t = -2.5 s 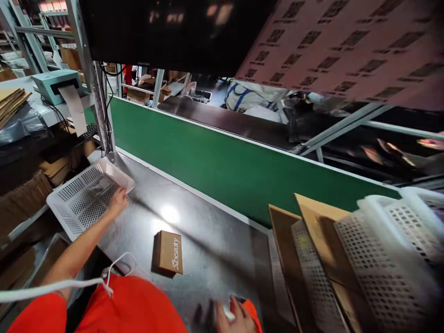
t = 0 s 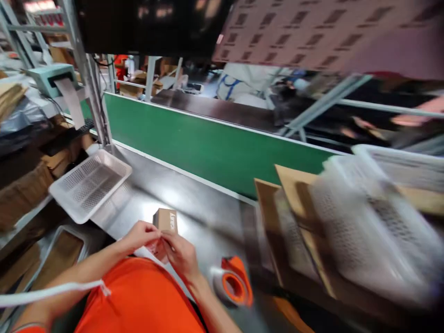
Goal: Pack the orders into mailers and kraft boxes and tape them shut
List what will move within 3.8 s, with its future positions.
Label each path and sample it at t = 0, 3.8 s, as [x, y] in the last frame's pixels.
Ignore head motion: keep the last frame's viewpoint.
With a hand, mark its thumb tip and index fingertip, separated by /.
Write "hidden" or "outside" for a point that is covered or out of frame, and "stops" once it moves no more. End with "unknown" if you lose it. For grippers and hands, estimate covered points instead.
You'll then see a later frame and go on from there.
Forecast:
shallow white perforated basket: [91, 185] [109, 181]
white shipping label: [151, 250] [204, 137]
right hand: [165, 241]/[157, 238] [114, 204]/[117, 206]

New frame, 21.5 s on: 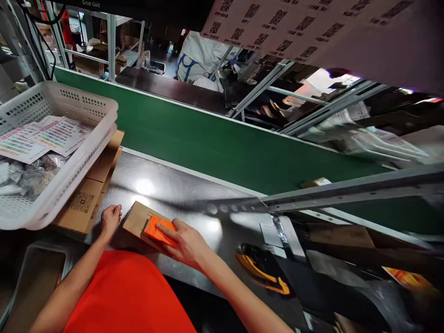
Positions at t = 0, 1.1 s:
orange tape dispenser: [161, 232] [241, 287]
kraft box with black print: [144, 227] [159, 234]
left hand: [121, 205]/[122, 213] [141, 203]/[134, 214]
right hand: [163, 242]/[156, 225] [254, 304]/[232, 280]

